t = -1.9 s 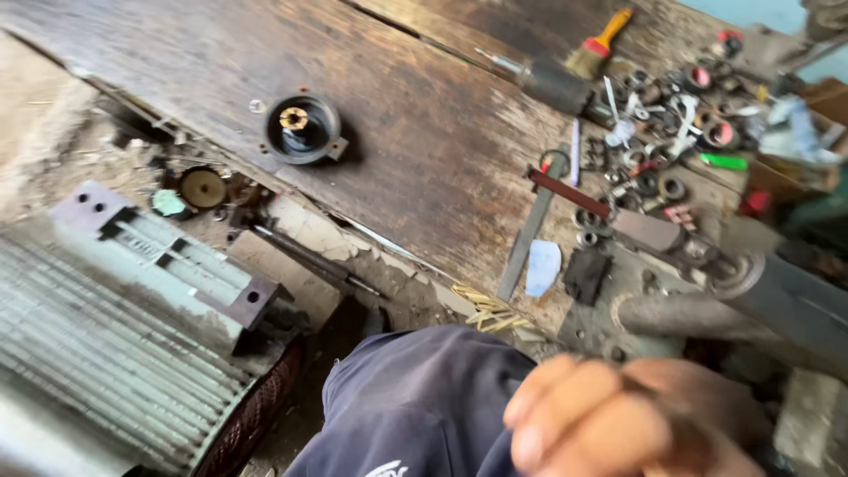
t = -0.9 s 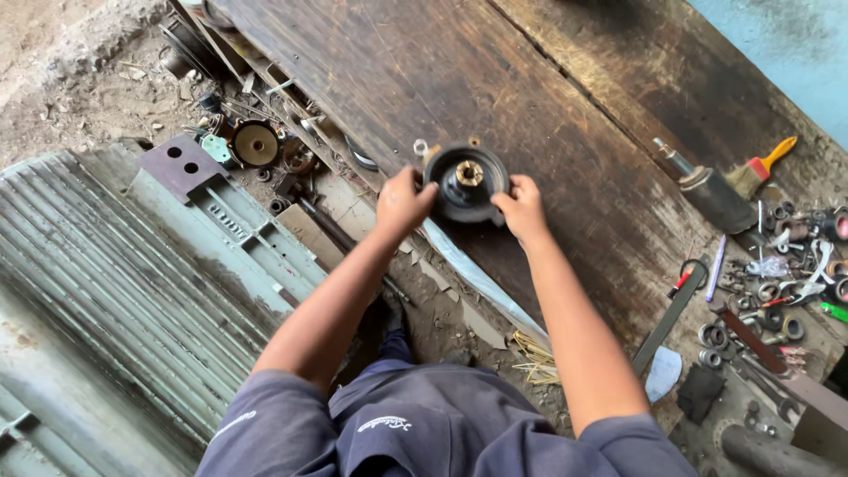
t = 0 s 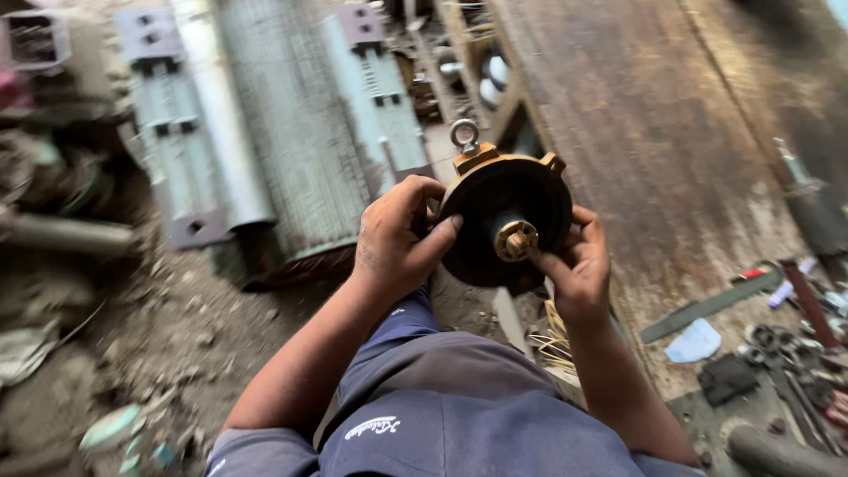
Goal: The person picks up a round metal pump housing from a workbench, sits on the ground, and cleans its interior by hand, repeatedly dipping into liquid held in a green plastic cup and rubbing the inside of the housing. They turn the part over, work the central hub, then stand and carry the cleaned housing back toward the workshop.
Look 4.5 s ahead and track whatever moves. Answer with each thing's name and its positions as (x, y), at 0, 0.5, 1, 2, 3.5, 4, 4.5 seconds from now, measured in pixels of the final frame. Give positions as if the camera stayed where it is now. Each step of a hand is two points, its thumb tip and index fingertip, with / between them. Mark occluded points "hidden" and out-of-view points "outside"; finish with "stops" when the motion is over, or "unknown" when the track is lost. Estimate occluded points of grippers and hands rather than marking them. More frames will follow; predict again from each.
round metal pump housing with brass hub: (505, 220) (328, 301) (65, 367) outside outside outside outside
left hand: (453, 218)/(438, 198) (271, 309)/(262, 304) outside outside outside outside outside
right hand: (537, 252)/(557, 208) (376, 306)/(375, 264) (134, 354)/(135, 317) outside outside outside outside

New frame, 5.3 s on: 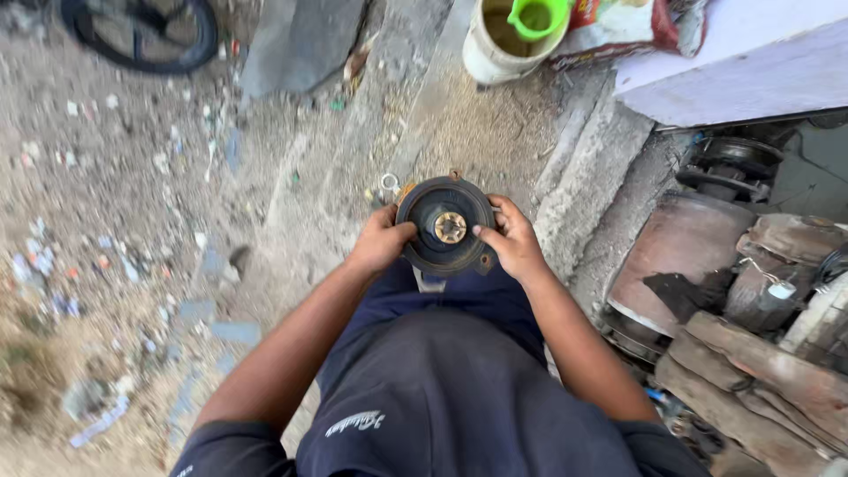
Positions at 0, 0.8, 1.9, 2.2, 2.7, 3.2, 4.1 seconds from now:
round metal pump housing with brass hub: (445, 227) (429, 111) (408, 67) (399, 64) (391, 78) (386, 87) (396, 88)
green plastic cup: (538, 15) (538, 15) (566, 30) (545, 26) (524, 37) (509, 59) (534, 7)
left hand: (414, 229)/(419, 218) (406, 116)/(407, 111) (390, 75)/(391, 63) (382, 75)/(381, 63) (374, 88)/(372, 77) (369, 94)/(367, 81) (378, 94)/(377, 84)
right hand: (476, 229)/(480, 200) (540, 61)/(555, 47) (571, 81)/(575, 70) (551, 74)/(557, 65) (528, 54)/(532, 45) (508, 50)/(501, 43) (543, 48)/(538, 37)

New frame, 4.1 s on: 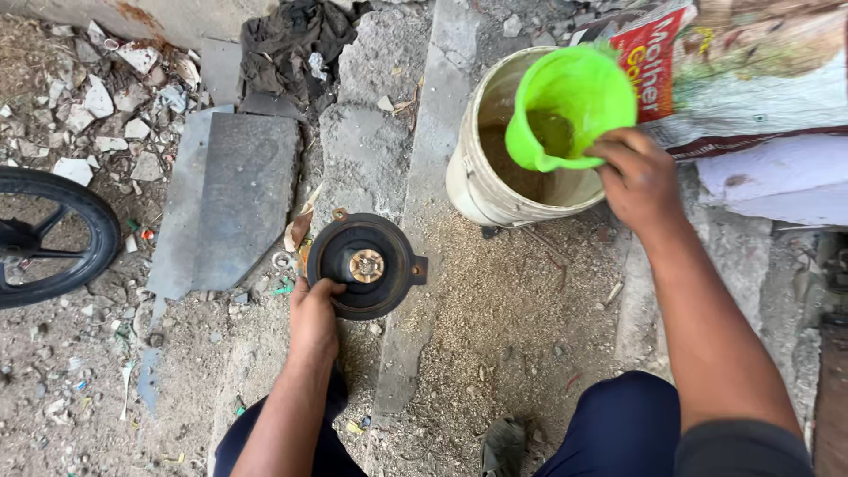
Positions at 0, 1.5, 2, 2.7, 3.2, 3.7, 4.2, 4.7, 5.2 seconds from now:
round metal pump housing with brass hub: (362, 266) (353, 259) (374, 254) (390, 271) (385, 266) (383, 268) (388, 273) (391, 280) (387, 282)
green plastic cup: (570, 109) (452, 280) stops
left hand: (335, 286)/(330, 267) (332, 277)/(320, 247) (355, 265)/(341, 247) (369, 282)/(361, 262) (362, 280)/(357, 256) (361, 283)/(356, 259) (363, 282)/(357, 260) (363, 288)/(360, 270) (362, 289)/(354, 266)
right hand: (599, 165)/(589, 151) (480, 310)/(471, 282) (452, 286)/(452, 279) (421, 311)/(414, 306) (402, 322)/(404, 310) (442, 291)/(439, 285) (403, 321)/(399, 318) (419, 323)/(410, 323) (426, 329)/(416, 324)

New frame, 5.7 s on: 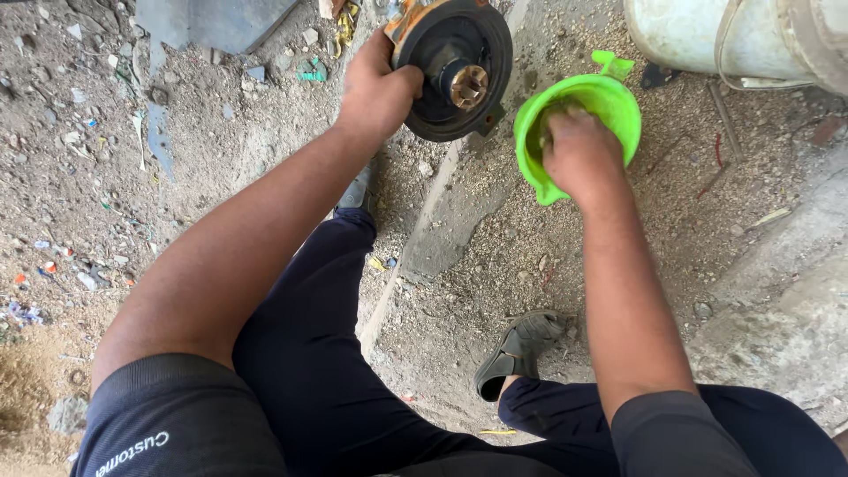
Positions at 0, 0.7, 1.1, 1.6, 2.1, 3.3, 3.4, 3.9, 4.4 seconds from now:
round metal pump housing with brass hub: (452, 70) (459, 102) (462, 101) (455, 109) (453, 102) (427, 94) (434, 95) (445, 66) (448, 63)
left hand: (413, 79)/(409, 50) (431, 98)/(421, 59) (436, 101)/(426, 56) (420, 95)/(417, 69) (431, 133)/(408, 75) (383, 107)/(369, 44) (385, 106)/(373, 43) (394, 88)/(385, 18) (393, 89)/(387, 19)
right hand: (551, 140)/(555, 131) (491, 185)/(479, 178) (459, 199)/(466, 188) (506, 109)/(526, 68) (499, 89)/(499, 70) (478, 186)/(472, 175) (479, 189)/(472, 176) (448, 195)/(469, 180) (458, 184)/(478, 165)

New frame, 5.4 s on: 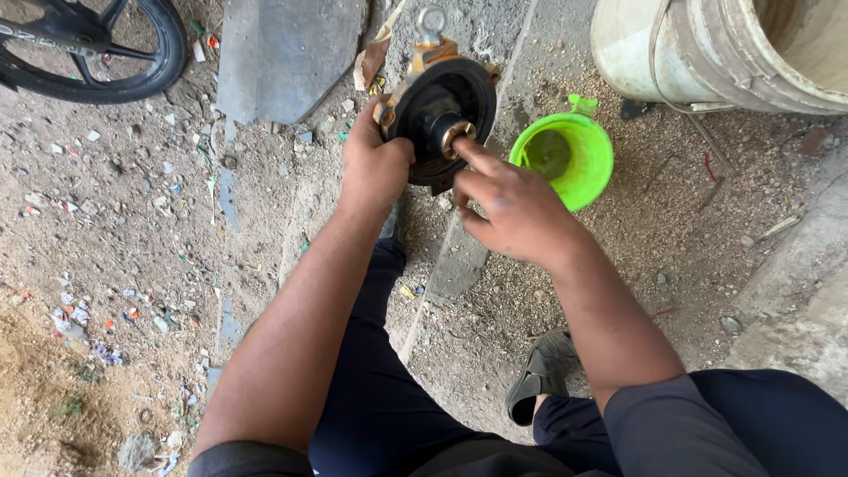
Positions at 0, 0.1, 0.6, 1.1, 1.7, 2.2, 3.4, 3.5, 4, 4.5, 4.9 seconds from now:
round metal pump housing with brass hub: (441, 122) (442, 125) (450, 114) (441, 116) (443, 124) (443, 144) (442, 152) (444, 152) (465, 156) (478, 159) (482, 175)
left hand: (408, 149)/(401, 98) (405, 150)/(397, 102) (402, 147)/(398, 94) (404, 144)/(392, 88) (411, 142)/(407, 107) (418, 134)/(408, 114) (409, 142)/(407, 132) (410, 142)/(409, 131) (433, 138)/(428, 128) (446, 136)/(437, 128) (451, 151)/(444, 141)
right hand: (463, 212)/(469, 193) (461, 215)/(465, 192) (436, 226)/(451, 201) (542, 194)/(546, 183) (526, 189)/(524, 187) (506, 210)/(503, 201) (542, 153)/(547, 147) (546, 157)/(552, 155) (500, 222)/(500, 202) (505, 231)/(511, 209) (511, 244)/(533, 239)

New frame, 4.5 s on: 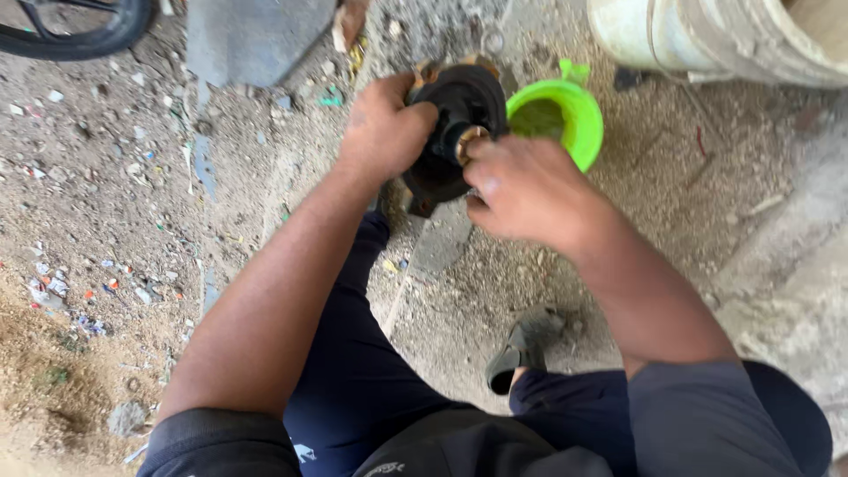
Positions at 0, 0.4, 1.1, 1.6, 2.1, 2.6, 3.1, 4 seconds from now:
round metal pump housing with brass hub: (456, 130) (460, 147) (418, 140) (444, 140) (449, 182) (449, 180) (398, 114) (451, 114)
left hand: (421, 104)/(413, 95) (427, 121)/(420, 109) (376, 126)/(384, 117) (410, 126)/(415, 127) (432, 147)/(430, 153) (437, 140)/(427, 139) (353, 123)/(363, 79) (415, 131)/(415, 94)
right hand: (481, 207)/(488, 184) (487, 221)/(509, 215) (530, 148)/(536, 143) (476, 188)/(465, 134) (523, 231)/(516, 213) (523, 224)/(524, 217) (535, 149)/(535, 146) (509, 159)/(505, 133)

